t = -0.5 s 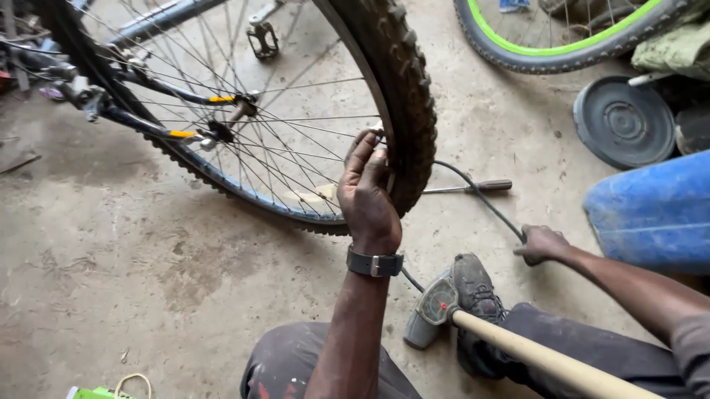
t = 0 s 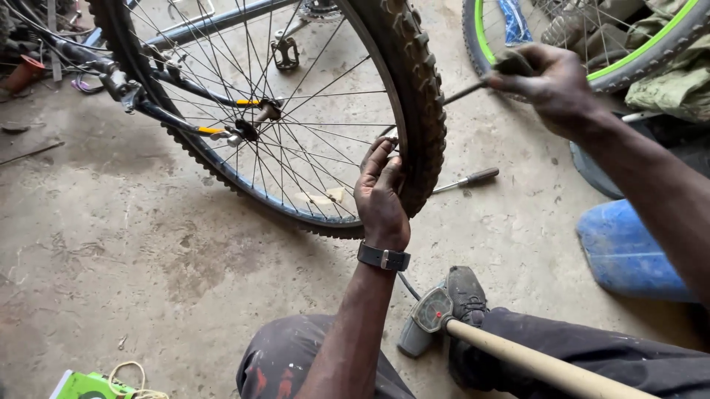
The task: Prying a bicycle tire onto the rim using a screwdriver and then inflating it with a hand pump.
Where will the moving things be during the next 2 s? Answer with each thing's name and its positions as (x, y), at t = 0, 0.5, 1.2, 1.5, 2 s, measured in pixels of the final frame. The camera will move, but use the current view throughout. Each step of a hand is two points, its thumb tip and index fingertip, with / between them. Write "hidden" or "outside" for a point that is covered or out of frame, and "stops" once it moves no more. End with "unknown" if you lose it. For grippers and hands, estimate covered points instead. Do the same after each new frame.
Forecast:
black pump hose with nozzle head: (513, 69) (378, 118) (368, 125) (367, 127) (369, 133)
left hand: (393, 162)/(388, 138) (398, 160)/(384, 134) (403, 157)/(384, 134) (397, 157)/(384, 137) (350, 125)/(365, 129)
right hand: (493, 83)/(497, 67) (389, 104)/(387, 109) (373, 104)/(372, 104) (374, 110)/(370, 108) (375, 105)/(368, 102)

